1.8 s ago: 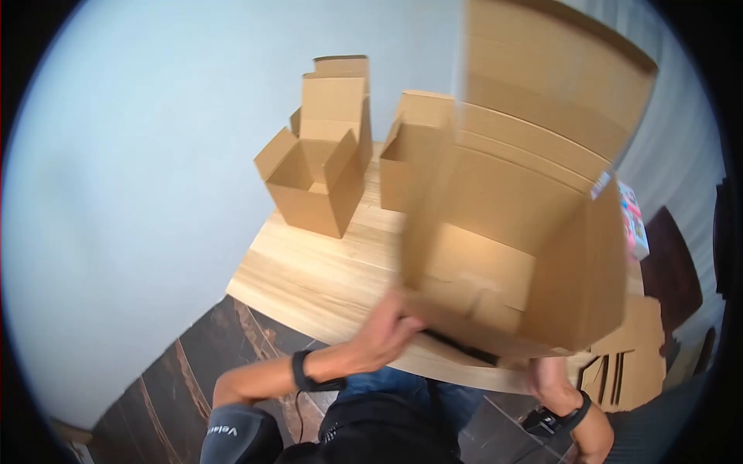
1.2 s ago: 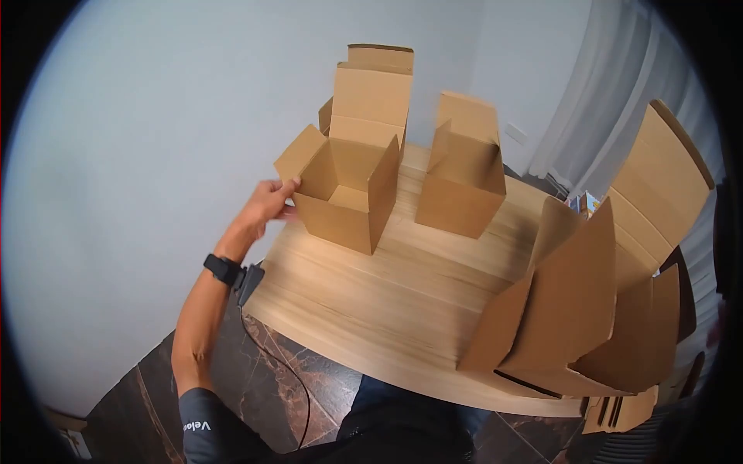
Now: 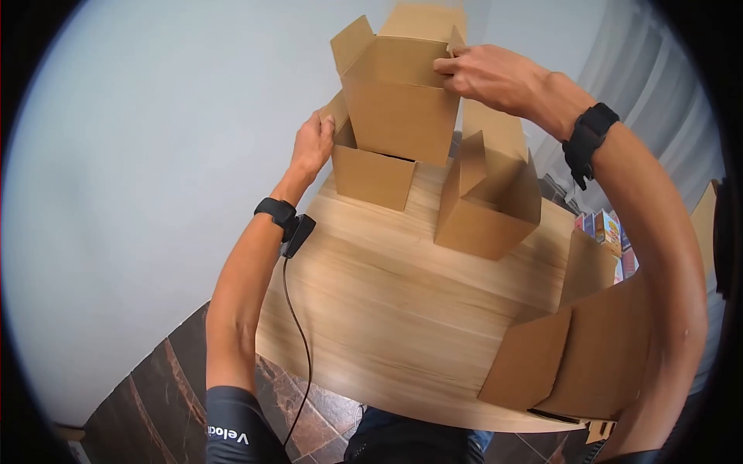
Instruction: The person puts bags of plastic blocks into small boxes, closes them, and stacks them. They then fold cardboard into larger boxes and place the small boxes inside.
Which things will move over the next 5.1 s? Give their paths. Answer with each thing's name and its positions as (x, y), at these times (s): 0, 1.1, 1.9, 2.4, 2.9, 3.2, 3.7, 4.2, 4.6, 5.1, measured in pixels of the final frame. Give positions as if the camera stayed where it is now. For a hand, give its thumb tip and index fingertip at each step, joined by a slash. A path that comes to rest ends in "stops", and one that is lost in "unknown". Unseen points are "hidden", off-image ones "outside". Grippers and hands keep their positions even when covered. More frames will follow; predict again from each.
large open cardboard box nested on another box: (580, 346) (580, 346) (490, 335) (337, 183) (328, 158) (319, 154) (381, 171) stops
open brown cardboard box: (401, 93) (430, 90) stops
open brown cardboard box: (488, 200) (488, 200) (488, 200) (488, 200) (488, 200) (492, 203) (503, 353) (296, 303) (297, 290) (297, 290)
left hand: (329, 117)/(328, 120) (368, 162)/(352, 120) (415, 430)/(400, 388) (295, 267)/(280, 231) (330, 260)/(288, 217) (319, 268)/(280, 236) (449, 445)/(394, 382) (226, 339)/(236, 313) (230, 408)/(188, 360) (458, 407)/(473, 398)
right hand: (469, 79)/(468, 79) (669, 149)/(648, 88) (510, 460)/(533, 415) (389, 336)/(403, 259) (543, 194)/(580, 171) (525, 205)/(527, 204) (535, 410)/(575, 371) (343, 409)/(366, 357) outside/(449, 440) (612, 403)/(631, 375)

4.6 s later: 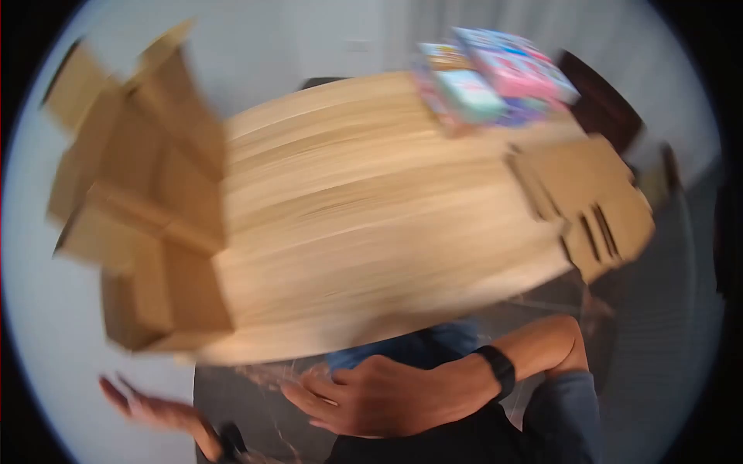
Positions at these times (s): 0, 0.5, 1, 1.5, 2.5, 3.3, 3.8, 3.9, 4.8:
foldable brown cardboard box: (586, 191) (582, 181) (651, 169) (519, 182) (352, 212) (362, 242) (379, 242) (371, 250) (354, 276)
left hand: (133, 395)/(108, 374) (330, 323)/(338, 305) (328, 294)/(334, 269) (302, 237)/(329, 205) (237, 272)/(364, 80) (299, 328)/(298, 286) (325, 235)/(320, 150) (316, 208)/(325, 116) (321, 239)/(310, 255)
right hand: (328, 398)/(299, 365) (586, 224)/(586, 179) unknown

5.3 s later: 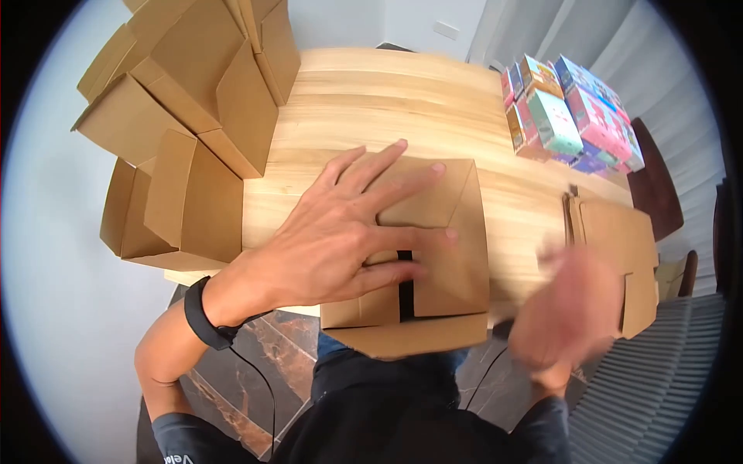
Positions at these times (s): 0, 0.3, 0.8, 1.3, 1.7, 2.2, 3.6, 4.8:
open brown cardboard box: (174, 203) (174, 203) (174, 203) (174, 203) (174, 203) (174, 203) (174, 203) (218, 225)
foldable brown cardboard box: (406, 249) (409, 243) (408, 243) (405, 247) (452, 132) (445, 187) (368, 252) (83, 214)
left hand: (411, 267)/(436, 230) (395, 224)/(419, 166) (392, 266)/(411, 156) (395, 253)/(330, 173) (248, 256)/(283, 195) (345, 250)/(328, 153) (78, 250)/(87, 111) (95, 239)/(105, 221)
right hand: (482, 268)/(487, 250) (445, 299)/(447, 271) (435, 305)/(442, 277) (481, 280)/(481, 225) (599, 307)/(557, 253) (525, 271)/(542, 204) (526, 329)/(536, 208) unknown

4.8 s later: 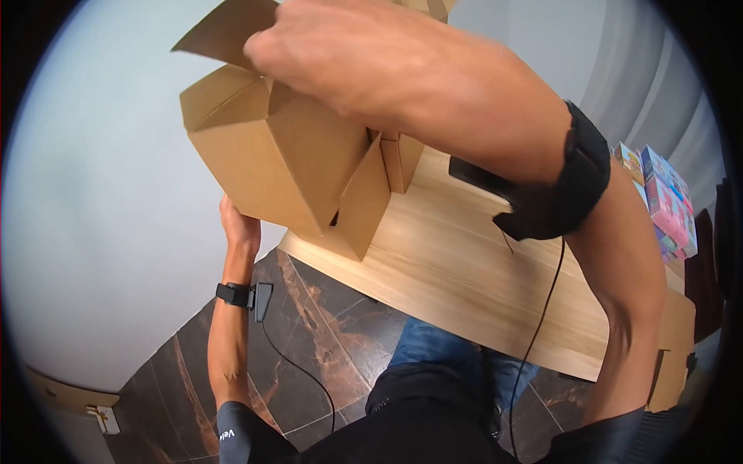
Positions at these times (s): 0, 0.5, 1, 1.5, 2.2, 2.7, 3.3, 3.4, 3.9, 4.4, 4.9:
open brown cardboard box: (354, 220) (435, 188) stops
foldable brown cardboard box: (284, 151) (295, 124) stops
foldable brown cardboard box: (673, 342) (673, 342) (664, 333) (703, 309) (640, 198) (593, 204) (559, 251) (556, 252) (563, 235) (570, 243) (567, 231)
left hand: (230, 185)/(243, 174) (263, 238)/(235, 200) (471, 286)/(479, 265) (555, 371)/(593, 304) (615, 143)/(601, 141) (493, 215)/(516, 218) (548, 243)/(533, 149) (538, 232)/(530, 160) (560, 163)/(549, 164) (569, 192)/(582, 161) (548, 152)/(545, 149)
right hand: (339, 130)/(309, 89) (356, 272)/(363, 227) (660, 374)/(674, 366) unknown

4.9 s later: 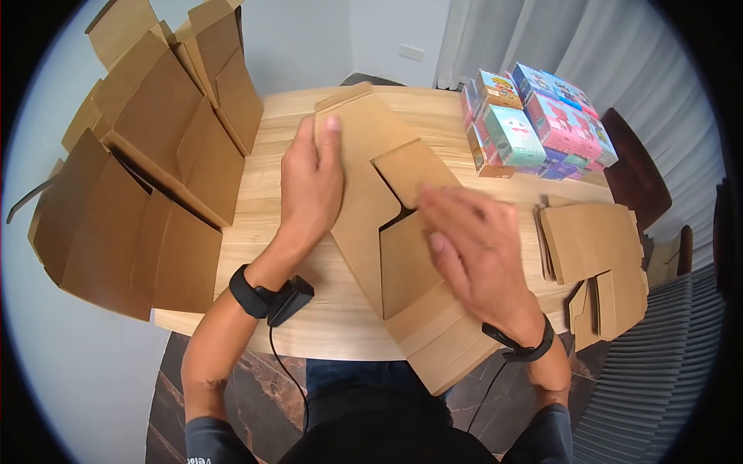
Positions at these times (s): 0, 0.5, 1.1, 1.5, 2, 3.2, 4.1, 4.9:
foldable brown cardboard box: (401, 215) (408, 237) (410, 233) (413, 234) (411, 233) (334, 206) (315, 96) (282, 88)
left hand: (342, 124)/(346, 120) (407, 215)/(413, 150) (396, 205)/(366, 152) (402, 223)/(380, 155) (403, 233)/(396, 151) (450, 335)/(477, 307) (293, 105)/(308, 91) (251, 108)/(269, 85)
right hand: (435, 244)/(441, 181) (440, 244)/(452, 201) (467, 257)/(505, 193) (478, 266)/(486, 223) (462, 271)/(487, 221) (451, 292)/(431, 258) (451, 403)/(439, 392) (480, 338)/(472, 311)

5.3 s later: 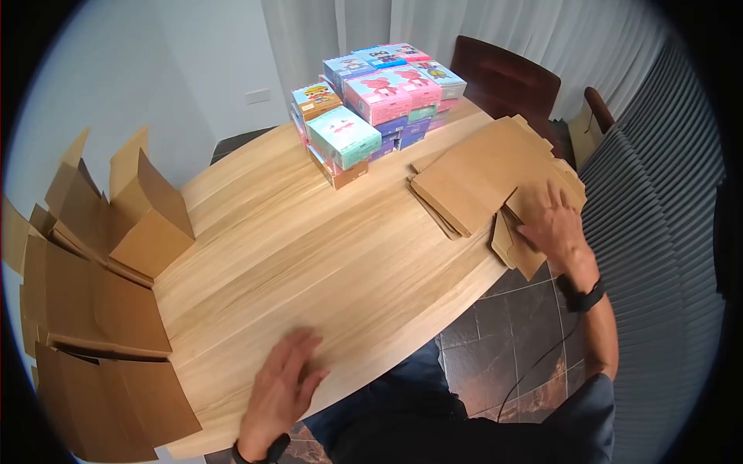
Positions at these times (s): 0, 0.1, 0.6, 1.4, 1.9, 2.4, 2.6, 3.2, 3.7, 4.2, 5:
foldable brown cardboard box: (497, 180) (498, 182) (428, 283) (298, 371) (273, 301) (252, 344) (249, 357) (267, 370) (246, 365) (253, 365) (272, 351)
left hand: (319, 368)/(312, 340) (319, 375)/(313, 346) (392, 335)/(412, 333) (222, 410)/(217, 387) (161, 448)/(145, 402) (209, 418)/(247, 427) (174, 418)/(233, 429) (138, 385)/(190, 366) (130, 345)/(167, 347) (107, 347)/(160, 348) (233, 346)/(244, 322)
right hand: (525, 217)/(536, 183) (538, 229)/(544, 207) (447, 378)/(439, 349) (417, 311)/(377, 313) (379, 411)/(360, 418) (331, 416)/(267, 396) (311, 402)/(258, 366) (323, 406)/(316, 406) (326, 427)/(291, 344) (309, 418)/(309, 394) (298, 385)/(285, 370)

